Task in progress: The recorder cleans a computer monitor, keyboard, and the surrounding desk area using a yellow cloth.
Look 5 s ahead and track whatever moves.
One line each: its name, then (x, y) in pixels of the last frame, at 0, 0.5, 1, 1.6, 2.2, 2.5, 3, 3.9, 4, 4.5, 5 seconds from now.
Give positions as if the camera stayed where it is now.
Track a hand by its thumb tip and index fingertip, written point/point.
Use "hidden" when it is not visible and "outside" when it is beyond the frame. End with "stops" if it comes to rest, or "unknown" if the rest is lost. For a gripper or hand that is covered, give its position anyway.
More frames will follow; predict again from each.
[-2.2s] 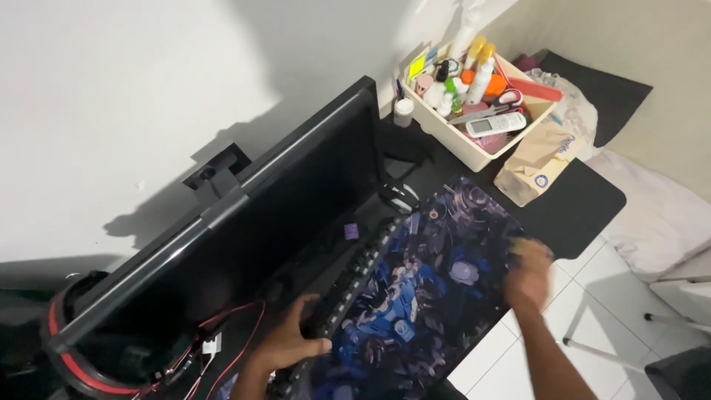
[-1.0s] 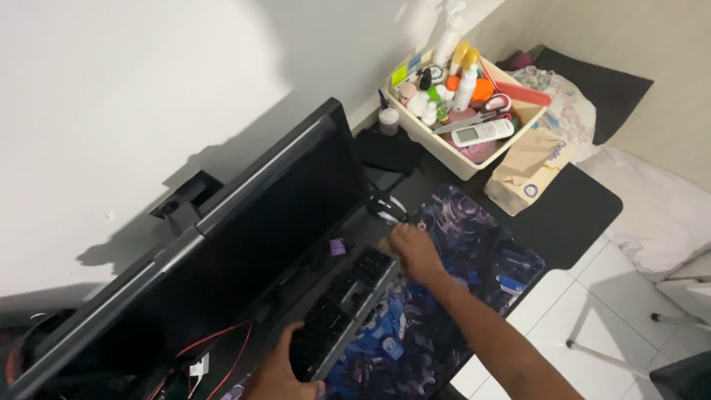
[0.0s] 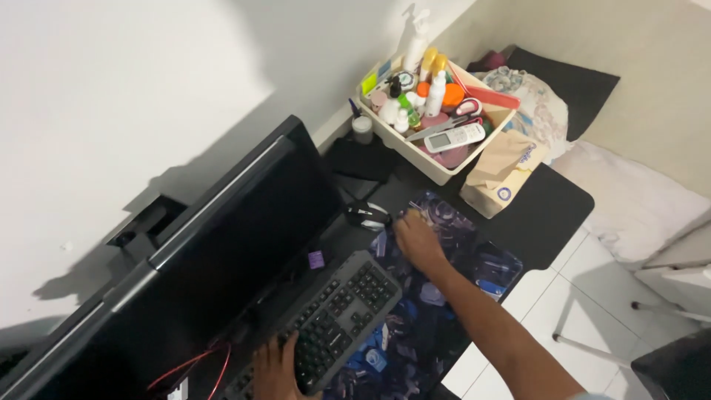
black and gray keyboard: (310, 338) (308, 347) (312, 337) (333, 340) (330, 337) (312, 340) stops
yellow cloth: (507, 281) (504, 284) (501, 288) (429, 268) (393, 288) (346, 323) (294, 355) (263, 361) (261, 369) (256, 377) (250, 391)
left hand: (319, 387)/(294, 330) (323, 393)/(289, 339) (336, 387)/(279, 392) (326, 391)/outside (329, 392)/outside outside (313, 399)/outside stops
right hand: (399, 233)/(398, 228) (463, 220)/(464, 216) (500, 253)/(495, 266) (409, 250)/(408, 246) (380, 278)/(362, 259) (342, 321)/(333, 312) (297, 350)/(287, 343) (263, 359)/(260, 361) (257, 365)/(255, 367) (257, 369)/(254, 379) (252, 389)/(250, 392)

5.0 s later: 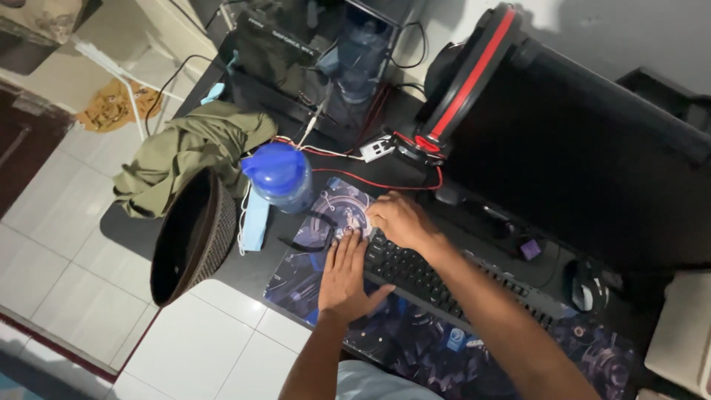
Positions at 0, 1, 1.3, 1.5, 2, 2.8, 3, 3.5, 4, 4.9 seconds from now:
yellow cloth: (372, 214) hidden hidden hidden (376, 222) (385, 213) (387, 208) (392, 220) (393, 223) (385, 223)
left hand: (392, 286)/(363, 236) (389, 280)/(342, 229) (390, 281)/(342, 230) (390, 281)/(340, 229) (389, 281)/(346, 230) (389, 281)/(368, 239) stops
right hand: (375, 217)/(371, 215) (362, 245)/(363, 246) (364, 246)/(364, 246) (367, 244)/(367, 245) (384, 219)/(380, 220) (392, 212)/(395, 207) (394, 212)/(397, 206) (397, 223)/(395, 223) (401, 220)/(395, 220) (392, 219)/(390, 214)

